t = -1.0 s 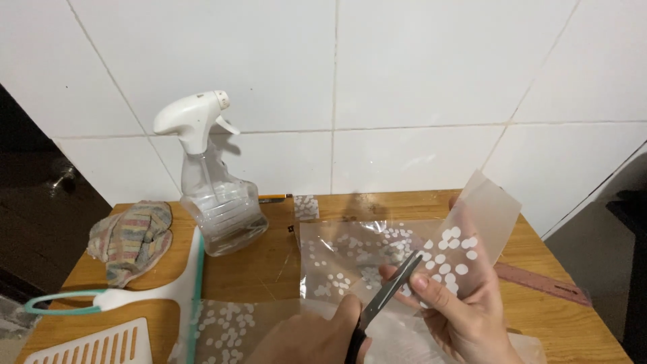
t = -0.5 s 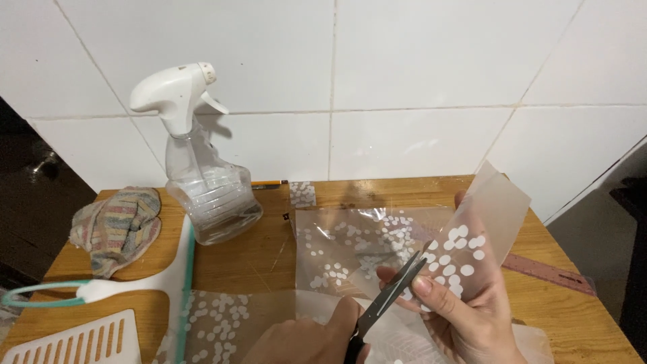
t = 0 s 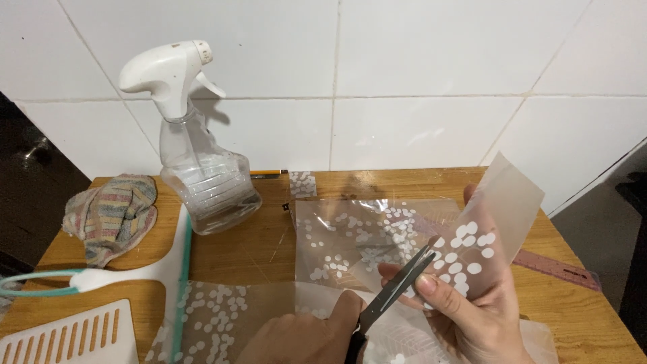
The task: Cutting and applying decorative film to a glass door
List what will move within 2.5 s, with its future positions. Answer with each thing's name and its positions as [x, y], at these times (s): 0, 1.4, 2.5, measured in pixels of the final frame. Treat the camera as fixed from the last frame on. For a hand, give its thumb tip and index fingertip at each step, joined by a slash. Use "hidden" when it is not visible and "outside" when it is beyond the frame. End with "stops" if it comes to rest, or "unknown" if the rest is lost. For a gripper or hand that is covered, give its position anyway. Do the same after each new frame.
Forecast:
frosted film piece with white dots: [478, 240] [463, 244] [468, 239]
left hand: [361, 345]/[341, 329] [346, 360]/[344, 318] [349, 355]/[338, 331]
right hand: [419, 282]/[473, 191] [409, 288]/[460, 190] [416, 281]/[469, 189]

